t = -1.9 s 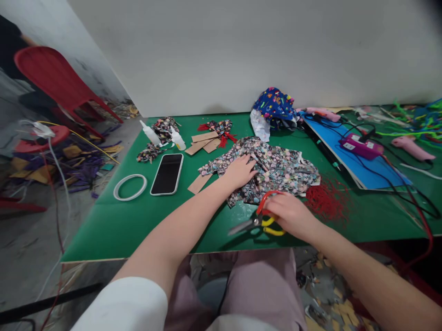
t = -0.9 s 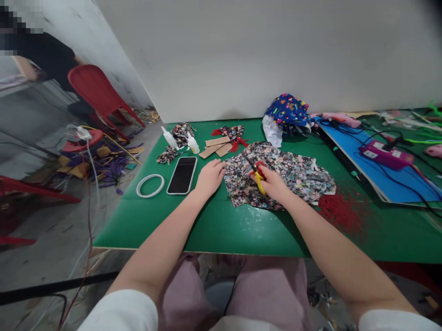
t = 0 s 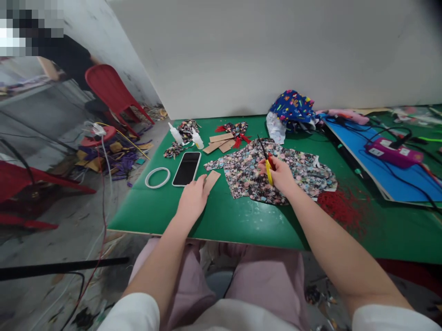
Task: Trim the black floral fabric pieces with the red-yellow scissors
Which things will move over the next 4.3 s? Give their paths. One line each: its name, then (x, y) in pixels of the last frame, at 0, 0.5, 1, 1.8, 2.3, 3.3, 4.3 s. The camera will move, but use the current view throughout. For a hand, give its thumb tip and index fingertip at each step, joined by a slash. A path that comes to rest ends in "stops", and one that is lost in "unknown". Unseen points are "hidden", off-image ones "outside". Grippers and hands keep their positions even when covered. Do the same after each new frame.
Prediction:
red-yellow scissors: (267, 165) (266, 168) (257, 174) (250, 180) (252, 184) (251, 179) (266, 169)
brown cardboard strip: (211, 180) (228, 172) (234, 176) (239, 190) (238, 190) (239, 188) (235, 184)
left hand: (206, 192)/(207, 178) (228, 178)/(229, 176) (240, 188)/(242, 183) (246, 196)/(244, 182) (240, 194)/(237, 181) (235, 177)/(242, 171) (237, 187)/(233, 168)
right hand: (257, 166)/(260, 165) (256, 168)/(259, 167) (252, 176)/(253, 174) (249, 183)/(251, 180) (256, 185)/(253, 183) (252, 181)/(252, 181) (258, 160)/(255, 166)

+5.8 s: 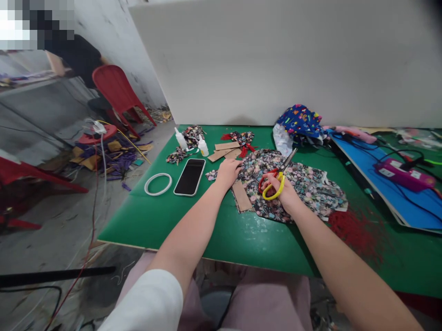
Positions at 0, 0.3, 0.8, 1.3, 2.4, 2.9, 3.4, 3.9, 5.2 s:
red-yellow scissors: (275, 181) (275, 181) (282, 176) (277, 178) (276, 179) (276, 180) (279, 183) (287, 244) (260, 242)
large black floral fabric: (283, 185) (283, 186) (283, 187) (278, 186) (277, 187) (277, 188) (276, 186) (271, 185) (266, 184)
left hand: (243, 167)/(242, 163) (238, 165)/(238, 162) (230, 175)/(236, 172) (247, 206)/(244, 179) (247, 208)/(245, 176) (246, 209)/(246, 179) (234, 195)/(235, 189) (246, 214)/(251, 207) (246, 218)/(250, 209)
right hand: (268, 173)/(264, 177) (267, 174)/(263, 177) (271, 173)/(271, 170) (268, 175)/(266, 172) (267, 175)/(265, 173) (267, 175)/(265, 173) (268, 175)/(264, 181) (274, 235)/(271, 247) (253, 227)/(252, 249)

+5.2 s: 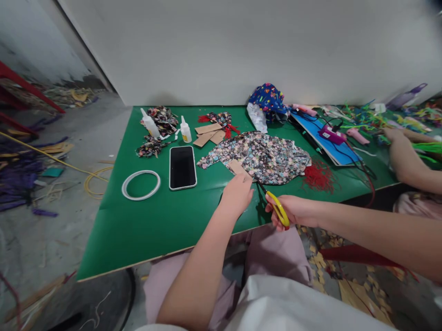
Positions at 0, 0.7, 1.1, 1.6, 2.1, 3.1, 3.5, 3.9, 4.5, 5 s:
red-yellow scissors: (273, 203) (273, 202) (274, 204) (273, 202) (274, 202) (282, 190) (282, 190) (282, 191) (280, 191) (283, 195)
left hand: (252, 190)/(252, 183) (253, 191)/(253, 184) (254, 192)/(253, 183) (254, 192)/(253, 184) (253, 192)/(254, 184) (248, 190)/(253, 181) (249, 190)/(254, 182) (249, 191)/(255, 182) (230, 177)/(240, 166) (248, 189)/(251, 184)
right hand: (264, 194)/(267, 210) (266, 194)/(265, 211) (266, 193)/(269, 211) (265, 191)/(267, 210) (265, 193)/(269, 207) (273, 185)/(275, 203) (270, 186)/(281, 202) (269, 192)/(283, 199) (273, 189)/(280, 192) (274, 195)/(279, 196)

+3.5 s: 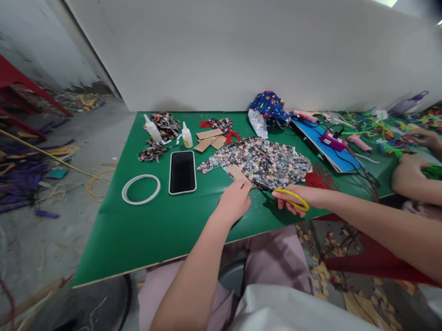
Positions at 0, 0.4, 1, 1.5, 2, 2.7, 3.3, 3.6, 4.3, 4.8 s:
left hand: (248, 196)/(254, 188) (248, 197)/(255, 188) (230, 183)/(240, 171) (248, 195)/(251, 190) stops
right hand: (270, 193)/(281, 209) (269, 199)/(283, 206) (273, 196)/(280, 199) (274, 202)/(280, 203) (270, 191)/(278, 199) (267, 195)/(276, 201) (263, 198)/(272, 203) (263, 194)/(274, 202) (267, 195)/(274, 200) (264, 198)/(267, 195)

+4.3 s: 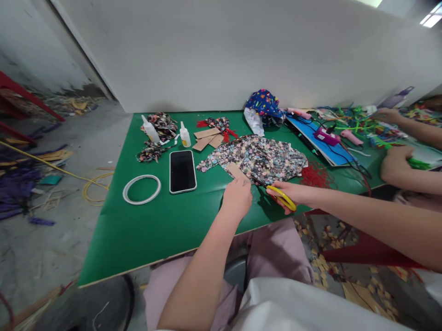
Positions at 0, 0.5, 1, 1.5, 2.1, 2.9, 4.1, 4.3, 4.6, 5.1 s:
red-yellow scissors: (276, 194) (273, 193) (271, 191) (271, 196) (262, 194) (261, 192) (262, 189) stops
right hand: (265, 190)/(272, 194) (263, 193)/(266, 190) (262, 189)/(267, 191) (263, 202)/(267, 194) (259, 194)/(261, 187) (259, 191)/(261, 185) (256, 195)/(258, 180) (259, 190)/(259, 181) (261, 190)/(260, 184) (260, 189)/(261, 187)

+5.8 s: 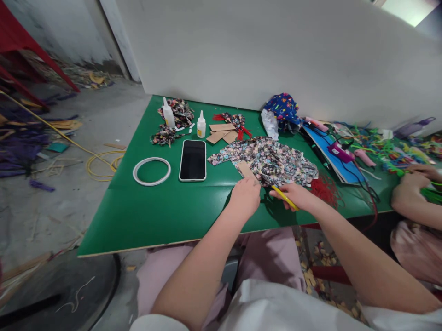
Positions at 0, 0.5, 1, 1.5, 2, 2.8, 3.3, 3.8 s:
red-yellow scissors: (277, 192) (271, 191) (267, 191) (268, 189) (270, 189) (267, 186) stops
right hand: (267, 192)/(278, 199) (264, 196)/(272, 194) (264, 190)/(271, 191) (265, 191)/(270, 190) (260, 191)/(272, 190) (263, 188)/(267, 185) stops

